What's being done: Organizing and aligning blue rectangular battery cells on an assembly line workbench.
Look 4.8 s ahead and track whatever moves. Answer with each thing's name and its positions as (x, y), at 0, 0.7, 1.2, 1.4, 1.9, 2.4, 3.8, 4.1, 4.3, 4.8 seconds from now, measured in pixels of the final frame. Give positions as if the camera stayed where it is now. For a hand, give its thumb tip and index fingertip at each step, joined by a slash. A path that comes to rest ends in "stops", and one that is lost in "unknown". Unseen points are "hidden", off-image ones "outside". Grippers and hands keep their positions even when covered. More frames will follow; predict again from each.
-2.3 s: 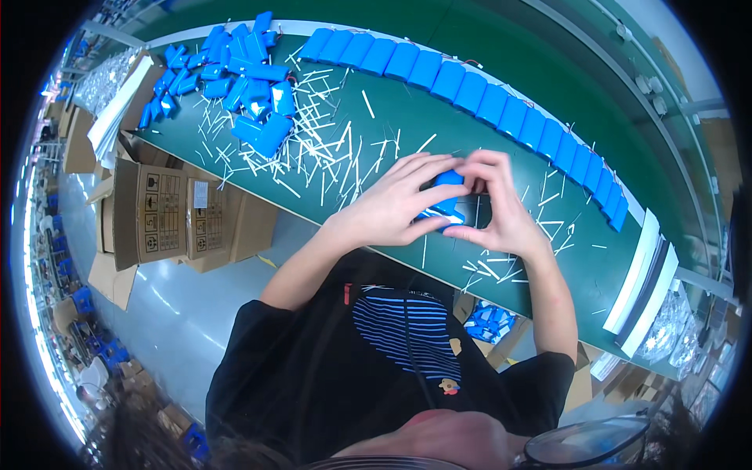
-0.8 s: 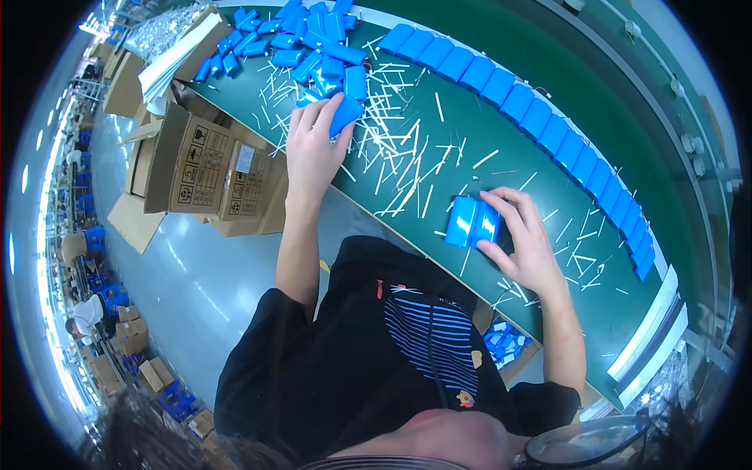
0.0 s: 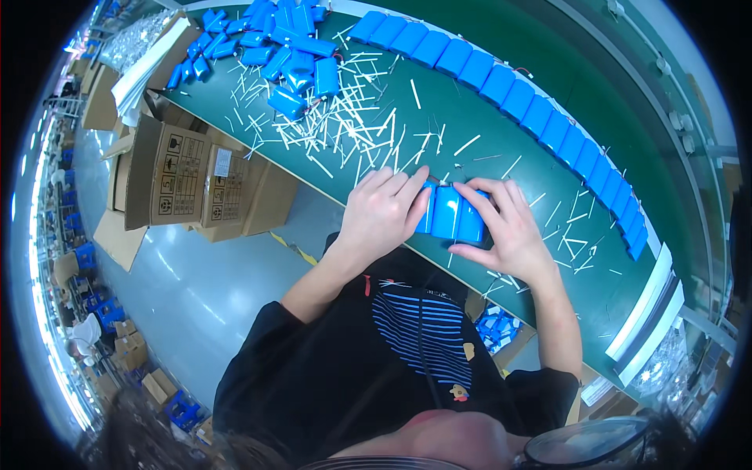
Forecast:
blue battery pack: (287, 103) (287, 115) (398, 198) (396, 206) (397, 198) (399, 190) stops
blue battery pack: (327, 78) (327, 78) (327, 78) (327, 78) (327, 78) (327, 74) hidden (374, 179) stops
blue battery pack: (314, 46) (314, 46) (314, 46) (314, 46) (314, 46) (314, 46) (314, 46) (314, 46) (338, 49) (494, 203)
left hand: (420, 187)/(426, 168) (301, 112)/(292, 100) (397, 170)/(401, 167) (409, 186)/(403, 165) (440, 241)/(450, 178) (350, 98)/(345, 78) (409, 197)/(412, 155) (351, 61)/(336, 30) (353, 64)/(335, 32) (464, 234)/(482, 178)

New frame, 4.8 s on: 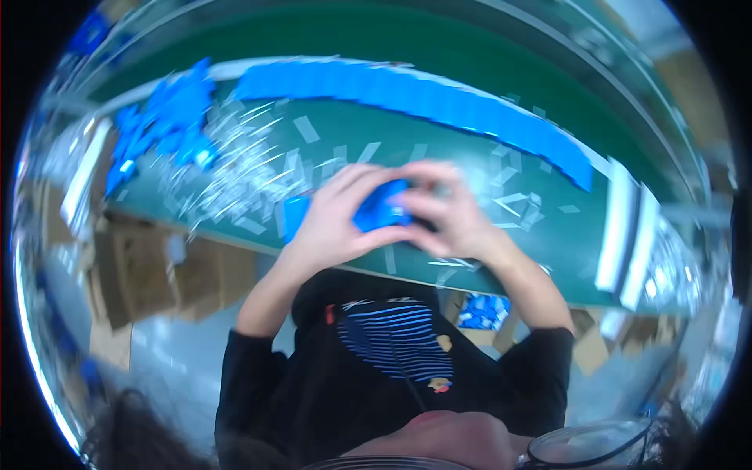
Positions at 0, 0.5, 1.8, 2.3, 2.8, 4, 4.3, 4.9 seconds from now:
blue battery pack: (399, 218) (399, 218) (399, 218) (399, 218) (399, 218) (399, 218) (396, 219) (382, 198)
blue battery pack: (372, 221) (372, 221) (372, 221) (372, 221) (372, 221) (372, 221) (371, 220) (363, 204)
blue battery pack: (322, 221) (322, 221) (322, 221) (322, 221) (322, 221) (322, 221) (320, 223) (299, 182)
blue battery pack: (294, 219) (294, 219) (294, 219) (294, 219) (294, 219) (294, 219) (300, 222) (280, 188)
blue battery pack: (383, 204) (574, 239) (509, 196) (429, 168) (432, 207) (418, 218) hidden hidden
blue battery pack: hidden hidden (247, 179) (257, 191) (269, 223) (276, 224) hidden hidden
left hand: (394, 237)/(390, 181) (377, 179)/(383, 146) (259, 173)/(244, 146) (282, 206)/(248, 162) (300, 246)/(265, 194) (320, 254)/(298, 193) (338, 248)/(323, 190) (308, 205)/(292, 148)
right hand: (399, 223)/(385, 195) (411, 141)/(417, 118) (404, 191)/(415, 135) (428, 187)/(425, 140) (441, 231)/(428, 180) (420, 250)/(405, 190) (375, 247)/(375, 187) (354, 226)/(362, 171)

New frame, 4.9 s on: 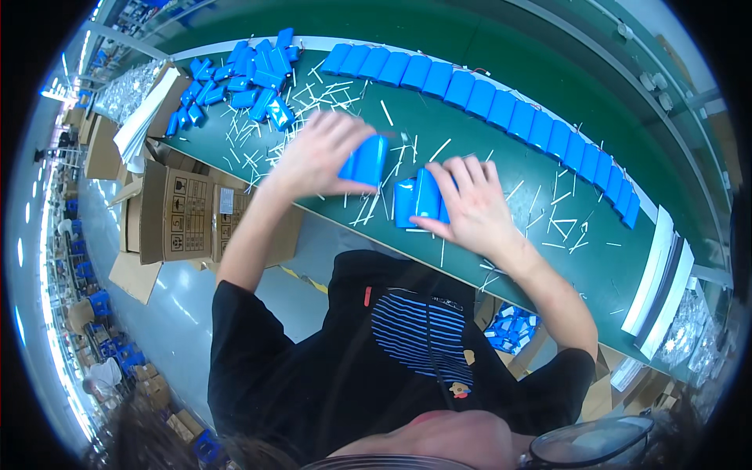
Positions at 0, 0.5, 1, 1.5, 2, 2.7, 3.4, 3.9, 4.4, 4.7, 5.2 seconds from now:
blue battery pack: (447, 194) hidden hidden hidden hidden hidden hidden hidden (394, 105) stops
blue battery pack: (428, 195) (390, 140) (365, 98) (369, 102) stops
blue battery pack: (370, 161) (351, 97) stops
blue battery pack: (350, 162) (333, 96) (328, 93) hidden hidden hidden hidden (331, 90) stops
blue battery pack: (280, 114) (280, 114) (280, 114) (280, 114) (280, 114) (280, 114) (280, 114) (281, 105) (340, 157) (342, 160) (356, 155)
blue battery pack: (262, 105) (262, 105) (262, 105) (262, 105) (262, 105) (262, 105) (262, 105) (262, 105) (262, 105) (260, 103) (310, 174)
left hand: (372, 186)/(368, 128) (357, 117)/(356, 72) (346, 112)/(347, 71) (347, 87)/(342, 58) (359, 81)/(362, 55) (351, 70)/(364, 56) (375, 96)/(380, 59) (282, 108)/(279, 91) (300, 148)/(302, 127) (265, 113)/(253, 107) (295, 176)/(296, 153)
right hand: (414, 215)/(432, 165) (375, 154)/(398, 111) (354, 116)/(373, 74) (362, 118)/(373, 76) (369, 114)/(385, 66) (366, 112)/(384, 69) (370, 102)/(394, 62) (374, 98)/(392, 67) (336, 161)/(330, 131) (335, 184)/(325, 153) (358, 179)/(338, 143)

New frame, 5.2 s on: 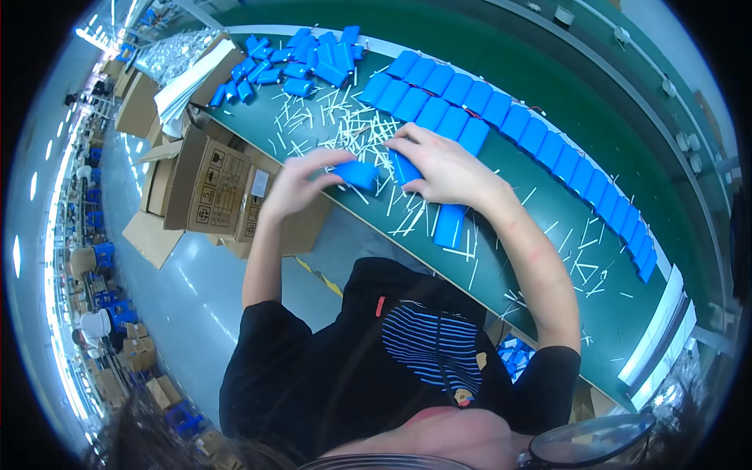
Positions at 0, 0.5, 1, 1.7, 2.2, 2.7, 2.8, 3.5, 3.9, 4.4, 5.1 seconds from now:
blue battery pack: (405, 166) (397, 172) (400, 170) (396, 175) (399, 175) (399, 179) (401, 176) (477, 175) (524, 177) (548, 194) (547, 193)
blue battery pack: (356, 175) (381, 177) (382, 177) (379, 175) (379, 177) (379, 179) (379, 179) (384, 176) (507, 169) (525, 182) (528, 178)
blue battery pack: (333, 74) (331, 73) (328, 138) (353, 179) (359, 184) (357, 188) (357, 188) (360, 185) (438, 163) (505, 170) (510, 166)
blue battery pack: (298, 87) (298, 87) (298, 87) (298, 87) (298, 87) (297, 88) (292, 96) (342, 184) (417, 163) (484, 162) (487, 160)
left hand: (339, 173)/(345, 152) (336, 87)/(323, 66) (341, 148)/(320, 119) (373, 191)/(357, 160) (362, 190)/(353, 157) (304, 94)/(287, 74) (306, 109)/(283, 81) (376, 211)/(365, 159) (439, 197)/(452, 135) (491, 194)/(513, 150) (499, 183)/(523, 153)
right hand: (401, 190)/(388, 150) (389, 200)/(372, 155) (387, 200)/(374, 156) (381, 197)/(379, 152) (381, 205)/(375, 153) (380, 197)/(372, 153) (381, 197)/(374, 153) (379, 195)/(379, 144) (487, 190)/(517, 147) (517, 213)/(539, 172) (521, 193)/(538, 154)

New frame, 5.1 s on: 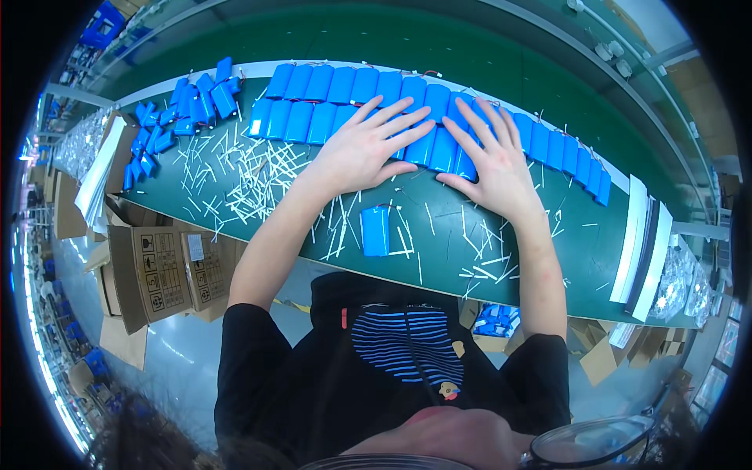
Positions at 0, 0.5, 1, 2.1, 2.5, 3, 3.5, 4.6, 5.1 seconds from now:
blue battery pack: (375, 231) (375, 231) (375, 231) (375, 231) (382, 229) (382, 228) hidden (438, 205) (410, 209)
blue battery pack: hidden hidden hidden hidden hidden hidden hidden (382, 165) (367, 165)
blue battery pack: hidden hidden hidden hidden hidden hidden hidden (341, 196) (319, 175)
right hand: (443, 165)/(447, 120) (439, 170)/(445, 123) (436, 173)/(443, 123) (395, 251)/(373, 210) (390, 252)/(375, 231) (389, 250)/(374, 231) unknown

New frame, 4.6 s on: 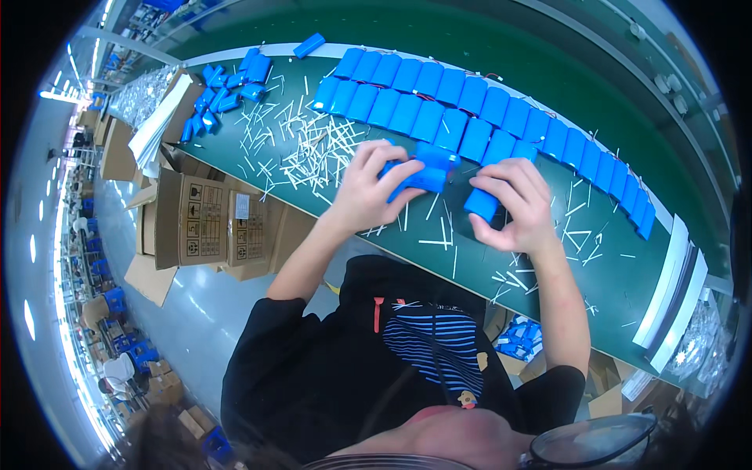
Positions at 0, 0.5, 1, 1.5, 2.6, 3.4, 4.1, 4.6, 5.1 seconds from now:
blue battery pack: (483, 203) (457, 204) (461, 205) (494, 219) (479, 241) (487, 241) (488, 236) (485, 239) (514, 244)
blue battery pack: (309, 46) (309, 46) (312, 44) (432, 209) (448, 231) (459, 229) (459, 229) (460, 227) (493, 239)
blue battery pack: (421, 177) (415, 176) (415, 176) (415, 176) (415, 176) (439, 219) (438, 228) (438, 228) (470, 239)
blue battery pack: (436, 156) (421, 154) (421, 154) (421, 154) (421, 154) (421, 154) (428, 153) (411, 231) (438, 230)
blue battery pack: (391, 172) (376, 149) stops
left hand: (417, 194)/(417, 160) (335, 108)/(335, 78) (318, 47)/(312, 27) (444, 216)/(446, 195) (449, 253)/(451, 201) (427, 217)/(447, 196) (425, 164)/(430, 133) (413, 249)/(441, 204) (447, 252)/(465, 190)
right hand: (474, 211)/(475, 182) (458, 219)/(448, 192) (460, 222)/(448, 187) (487, 248)/(488, 199) (463, 265)/(458, 218) (460, 253)/(464, 205) (458, 255)/(463, 202) (454, 260)/(459, 200) (470, 261)/(473, 205)

